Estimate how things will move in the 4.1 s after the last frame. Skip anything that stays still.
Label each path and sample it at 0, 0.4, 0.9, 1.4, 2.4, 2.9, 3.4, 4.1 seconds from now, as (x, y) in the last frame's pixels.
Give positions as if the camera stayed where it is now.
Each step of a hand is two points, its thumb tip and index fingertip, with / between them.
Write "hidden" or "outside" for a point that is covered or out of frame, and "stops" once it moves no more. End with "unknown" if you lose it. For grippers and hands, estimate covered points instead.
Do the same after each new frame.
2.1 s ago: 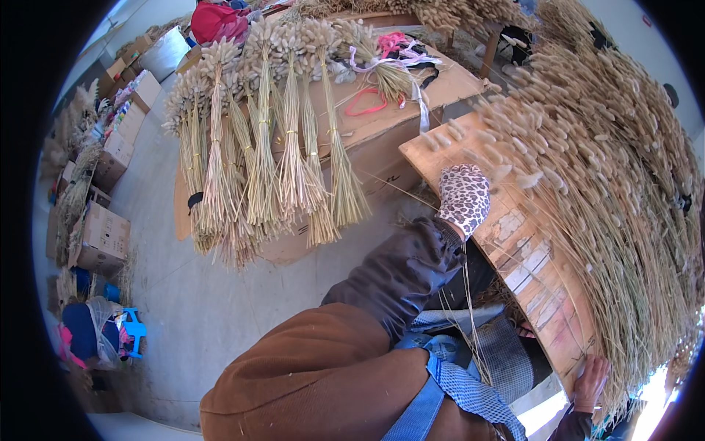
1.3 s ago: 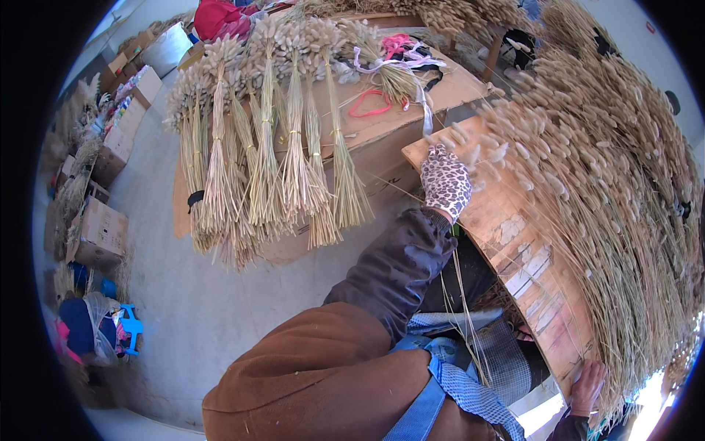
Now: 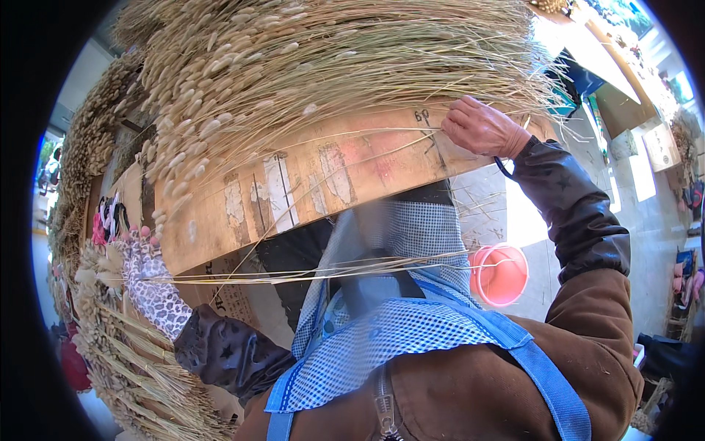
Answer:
small bunch of dried bunny tail grass: (198, 280) (200, 283) (194, 277) (203, 264) (218, 253) (200, 265) (184, 303) (202, 395)
blue-handled scissors: (501, 160) (499, 156) (497, 153) (503, 168) (500, 140) (498, 128) (499, 132) hidden
left hand: (133, 249)/(129, 233) (136, 261)/(130, 235) (133, 260)/(130, 233) (148, 250)/(146, 231) (164, 246)/(160, 233) (142, 255)/(139, 244) (125, 303)/(126, 296) outside
right hand: (459, 133)/(455, 125) (457, 123)/(451, 113) (448, 97)/(444, 88) (456, 142)/(442, 131) (483, 163)/(471, 156) (483, 166)/(475, 162) (490, 167)/(476, 161) (329, 194)/(323, 189)

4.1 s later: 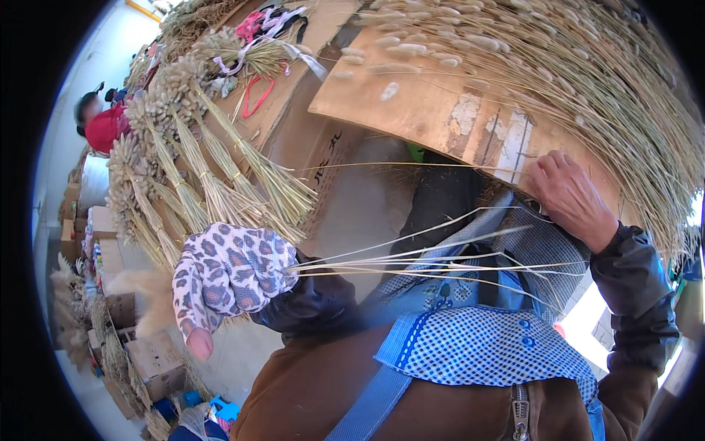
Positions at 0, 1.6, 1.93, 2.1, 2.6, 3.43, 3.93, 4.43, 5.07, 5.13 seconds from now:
small bunch of dried bunny tail grass: (303, 268) (362, 152) (470, 146) (455, 155) (508, 161) (562, 152) (551, 146) (543, 131) (526, 131) (530, 134)
left hand: (187, 332)/(197, 333) (205, 49)/(200, 29) (412, 66)/(422, 63) (412, 96)/(407, 102) (473, 71)/(495, 70) (556, 97)/(564, 85) (553, 114)/(563, 99) (541, 94)/(554, 83) (534, 74)/(557, 75) (539, 76)/(560, 76)

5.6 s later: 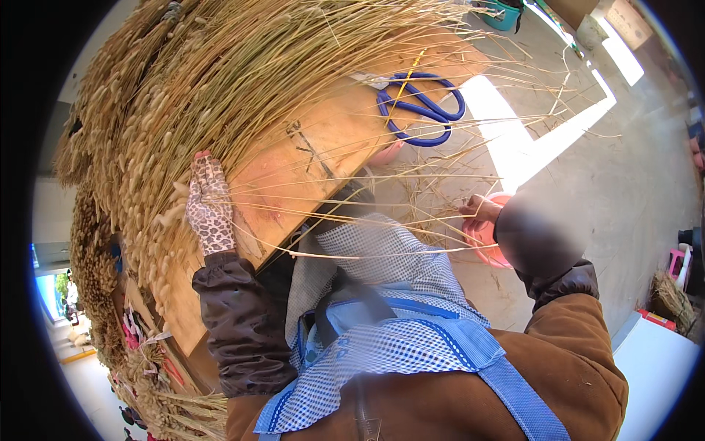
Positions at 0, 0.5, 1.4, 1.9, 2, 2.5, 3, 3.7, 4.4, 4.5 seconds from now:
small bunch of dried bunny tail grass: (251, 202) (256, 183) (243, 190) (230, 200) (226, 203) (221, 215) (213, 285) (217, 305) (233, 305) (228, 304)
left hand: (201, 180)/(204, 155) (224, 169)/(219, 146) (194, 179)/(190, 159) (181, 183)/(177, 168) (176, 185)/(173, 168) (160, 202)/(155, 178) (156, 279)/(147, 261) (166, 281)/(169, 256) (165, 303)/(163, 290) (165, 303)/(163, 290)
right hand: (463, 214)/(469, 218) (585, 147)/(586, 147) (299, 190)/(310, 158) (291, 224)/(280, 190) (295, 226)/(297, 204) (282, 171)/(287, 151) (311, 161)/(303, 156) (299, 225)/(293, 224) (414, 169)/(395, 146) (440, 161)/(423, 137)

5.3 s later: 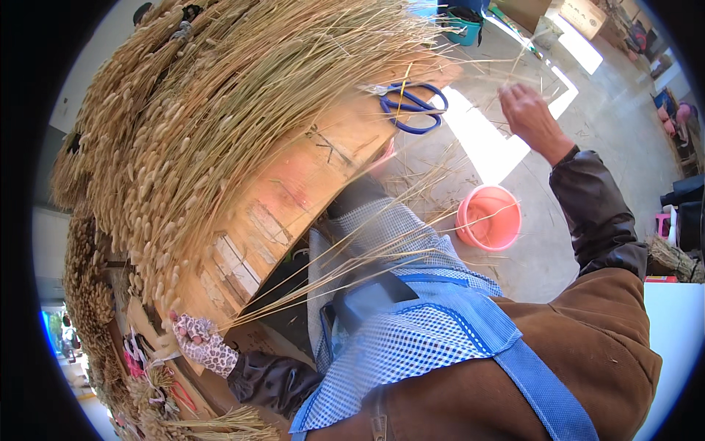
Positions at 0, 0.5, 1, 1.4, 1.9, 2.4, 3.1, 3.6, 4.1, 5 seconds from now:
small bunch of dried bunny tail grass: (240, 320) (240, 325) (237, 328) (237, 334) (240, 334) (249, 329) (250, 328) (244, 335) (243, 335) (237, 335)
blue-handled scissors: (404, 101) (404, 101) (404, 101) (404, 101) (427, 89) (401, 101) stops
left hand: (173, 325)/(169, 308) (173, 339)/(171, 328) (173, 338)/(168, 327) (179, 342)/(172, 327) (183, 343)/(175, 327) (193, 338)/(188, 323) (191, 330)/(187, 317) (187, 345)/(179, 327) (182, 346)/(174, 327) (174, 343)/(167, 322)
right hand: (504, 102)/(503, 93) (542, 110)/(541, 105) (566, 162)/(564, 159) (589, 169)/(588, 167) (375, 118)/(367, 90) (371, 83)/(374, 84) (339, 57)/(342, 49) (401, 68)/(364, 35) (438, 52)/(441, 51) (419, 20)/(427, 22)

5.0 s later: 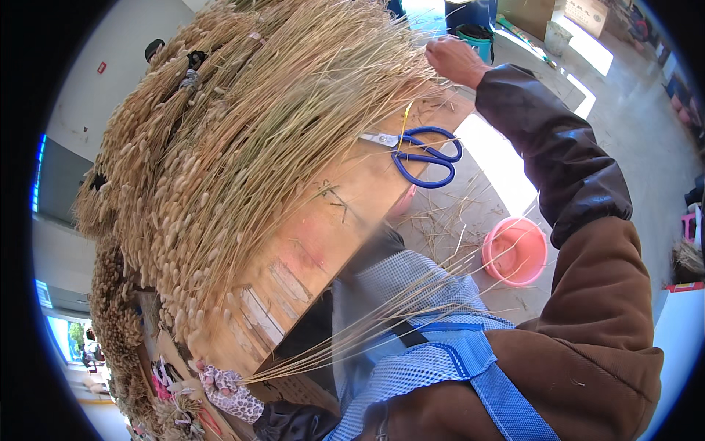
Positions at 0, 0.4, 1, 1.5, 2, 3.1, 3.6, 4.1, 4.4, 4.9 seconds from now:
small bunch of dried bunny tail grass: (264, 374) (270, 371) (262, 385) (275, 395) (272, 412) (274, 422) (271, 396) (259, 386) (259, 380) (258, 379)
left hand: (203, 378)/(197, 360) (200, 373)/(193, 355) (197, 389)/(189, 369) (210, 408)/(203, 404) (211, 425)/(206, 424) (229, 428)/(221, 419) (225, 395)/(221, 385) (220, 381)/(216, 367) stops
right hand: (428, 53)/(436, 53) (567, 181)/(578, 180) (472, 231)/(478, 222) (476, 301)/(485, 296) (417, 292)/(418, 288) (390, 322)/(391, 318) (391, 303)/(387, 304) (361, 334)/(366, 331) (375, 321)/(379, 320) (385, 315)/(390, 313)

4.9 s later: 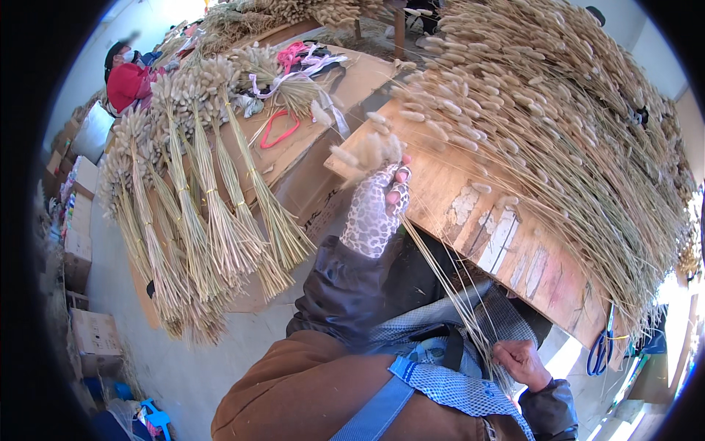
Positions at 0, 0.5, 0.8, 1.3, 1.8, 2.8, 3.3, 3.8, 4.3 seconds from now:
small bunch of dried bunny tail grass: (410, 229) (410, 233) (410, 233) (402, 224) (403, 221) (482, 275) (444, 289) (440, 289) (452, 283)
left hand: (394, 166)/(408, 159) (403, 167)/(416, 163) (401, 155)/(417, 157) (384, 139)/(395, 136) (369, 129)/(385, 126) (466, 198)/(484, 195) (433, 238)/(447, 233) (433, 243)/(445, 241) (446, 241)/(462, 237)
right hand: (497, 354)/(496, 356) (503, 355)/(502, 360) (508, 354)/(506, 362) (540, 358)/(540, 361) (534, 371)/(540, 362) (531, 360)/(542, 359) (506, 247)/(508, 259) (493, 235)/(496, 249) (502, 248)/(505, 253)

